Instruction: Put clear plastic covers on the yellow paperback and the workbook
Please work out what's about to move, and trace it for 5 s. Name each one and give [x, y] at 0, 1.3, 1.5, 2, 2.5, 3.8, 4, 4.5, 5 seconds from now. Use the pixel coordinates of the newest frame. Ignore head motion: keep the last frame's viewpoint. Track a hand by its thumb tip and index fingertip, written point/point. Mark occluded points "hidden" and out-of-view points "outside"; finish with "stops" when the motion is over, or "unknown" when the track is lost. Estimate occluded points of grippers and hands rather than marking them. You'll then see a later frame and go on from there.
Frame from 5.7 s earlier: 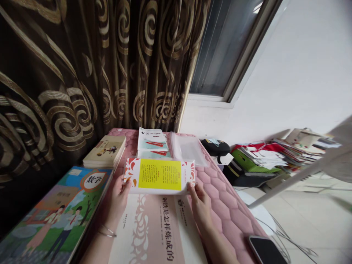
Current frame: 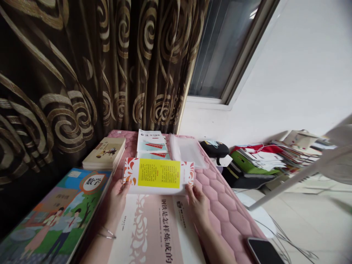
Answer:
yellow paperback book: [158, 211] [155, 208] [155, 209] [156, 209] [156, 209] [161, 230] [161, 229] [161, 226] [162, 225]
clear plastic book cover: [159, 174] [155, 170] [155, 170] [155, 170] [154, 172] [160, 187] stops
left hand: [131, 180]/[131, 182] [135, 174]/[132, 178] [134, 174]/[130, 178] [157, 194]/[161, 183] [157, 194]/[160, 183] [162, 217]/[166, 202] [159, 219]/[164, 206] [154, 202]/[153, 193] [152, 187]/[152, 176]
right hand: [187, 184]/[183, 186] [175, 173]/[177, 179] [175, 173]/[177, 179] [176, 174]/[176, 176] outside/[141, 258] unknown

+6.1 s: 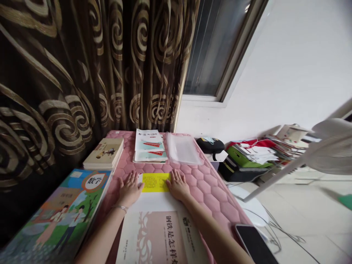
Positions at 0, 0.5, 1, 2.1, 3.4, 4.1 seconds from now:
left hand: [140, 183]/[138, 174] [167, 185]/[164, 175] [148, 183]/[147, 173] [169, 184]/[167, 174] [134, 182]/[135, 174] [134, 201]/[137, 191]
right hand: [167, 179]/[171, 171] [167, 181]/[171, 172] [165, 180]/[170, 171] [171, 181]/[173, 172] [168, 180]/[171, 172] [152, 183]/[156, 177]

